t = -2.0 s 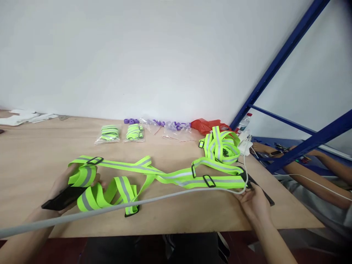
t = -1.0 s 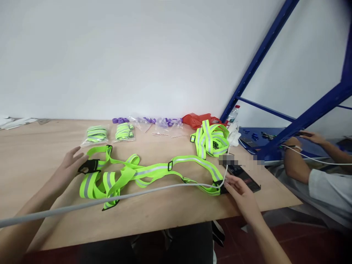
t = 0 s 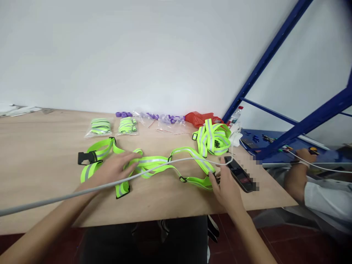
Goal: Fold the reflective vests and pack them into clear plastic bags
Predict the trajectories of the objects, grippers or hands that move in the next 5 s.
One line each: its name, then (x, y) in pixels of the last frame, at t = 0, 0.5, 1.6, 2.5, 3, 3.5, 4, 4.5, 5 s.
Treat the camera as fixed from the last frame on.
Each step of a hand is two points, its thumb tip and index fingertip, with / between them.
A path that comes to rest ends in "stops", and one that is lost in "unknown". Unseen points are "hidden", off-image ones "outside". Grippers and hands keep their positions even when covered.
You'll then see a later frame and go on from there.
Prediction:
neon green reflective strap vest: (151, 164) (147, 166) (157, 153) (150, 153) (170, 156) (170, 155) (168, 128) (196, 108) (171, 156)
left hand: (139, 163)/(142, 158) (138, 168)/(137, 164) (127, 181)/(133, 174) (92, 136)/(88, 144) (127, 168)/(133, 148) (122, 152)/(124, 135) (119, 70)/(118, 64) (90, 26)/(108, 53) (136, 134)/(137, 130)
right hand: (209, 173)/(214, 159) (169, 157)/(168, 157) (201, 121)/(200, 122) (198, 143)/(193, 138) (209, 134)/(205, 133) (212, 131)/(208, 126) (204, 93)/(198, 95) (257, 46)/(256, 71) (181, 127)/(182, 124)

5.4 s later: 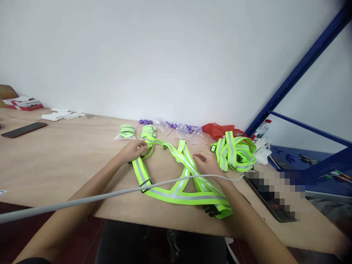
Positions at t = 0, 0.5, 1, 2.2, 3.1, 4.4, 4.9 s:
neon green reflective strap vest: (186, 163) (180, 163) (178, 163) (187, 166) (188, 170) (184, 165) (179, 159)
left hand: (149, 147)/(148, 148) (132, 160)/(139, 156) (135, 165)/(137, 158) (136, 147)/(136, 148) (117, 144)/(115, 144) (142, 149)/(142, 143) (193, 183)/(198, 176)
right hand: (194, 157)/(191, 157) (185, 165)/(184, 168) (186, 164)/(185, 168) (217, 208)/(213, 202) (284, 218)/(272, 209) (237, 233)/(234, 218) (233, 213)/(231, 196)

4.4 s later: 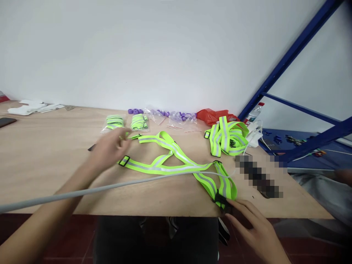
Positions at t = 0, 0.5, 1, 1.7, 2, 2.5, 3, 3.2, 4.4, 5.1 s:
neon green reflective strap vest: (177, 155) (172, 149) (169, 146) (165, 160) (165, 159) (165, 157) (167, 159) (165, 162) (163, 157) (162, 150)
left hand: (129, 142)/(129, 135) (187, 171)/(192, 164) (189, 153)/(191, 152) (176, 186)/(179, 179) (151, 142)/(151, 143) (138, 140)/(144, 137) (143, 142)/(141, 139) (146, 139)/(143, 136) (133, 135)/(134, 134) (133, 131)/(128, 132)
right hand: (228, 213)/(226, 201) (225, 196)/(224, 180) (221, 182)/(219, 175) (240, 181)/(236, 175) (236, 195)/(230, 186) (187, 158)/(179, 154) (169, 135)/(168, 130) (157, 140)/(155, 132) (158, 142)/(159, 144) (162, 137)/(163, 135)

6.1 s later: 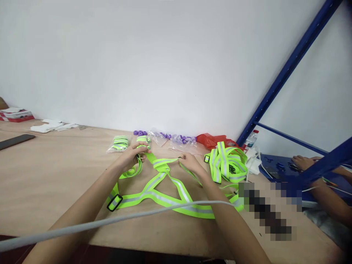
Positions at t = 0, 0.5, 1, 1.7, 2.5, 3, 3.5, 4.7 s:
neon green reflective strap vest: (162, 175) (173, 184) (184, 195) (170, 207) (140, 209) (139, 208) (148, 192) (171, 171)
left hand: (150, 146)/(148, 147) (175, 164)/(171, 157) (182, 160)/(180, 150) (170, 149)/(172, 145) (137, 170)/(140, 169) (137, 167)/(134, 162) (147, 145)/(144, 143) (157, 144)/(157, 141)
right hand: (180, 160)/(182, 160) (170, 156)/(168, 158) (189, 145)/(179, 139) (179, 156)/(182, 148) (154, 191)/(157, 187) (146, 193)/(152, 188) unknown

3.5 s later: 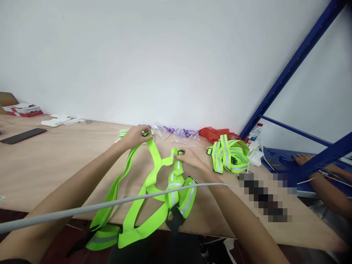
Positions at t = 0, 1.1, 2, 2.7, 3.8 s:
neon green reflective strap vest: (154, 180) (176, 161) (169, 159) (170, 157) (177, 145)
left hand: (153, 137)/(149, 136) (162, 135)/(162, 133) (148, 130)/(147, 126) (149, 127)/(147, 124) (141, 127)/(142, 119)

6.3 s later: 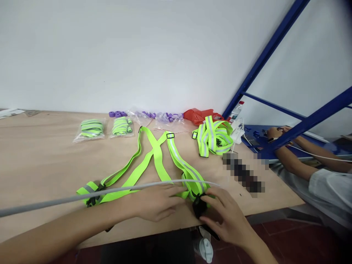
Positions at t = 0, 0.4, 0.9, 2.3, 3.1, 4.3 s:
left hand: (175, 211)/(188, 206) (173, 204)/(184, 204) (167, 201)/(156, 203) (214, 181)/(200, 173) (182, 189)/(184, 178) (166, 199)/(172, 192)
right hand: (205, 211)/(199, 197) (210, 202)/(197, 186) (216, 174)/(211, 164) (213, 186)/(202, 178) (208, 188)/(204, 181) (205, 194)/(199, 181)

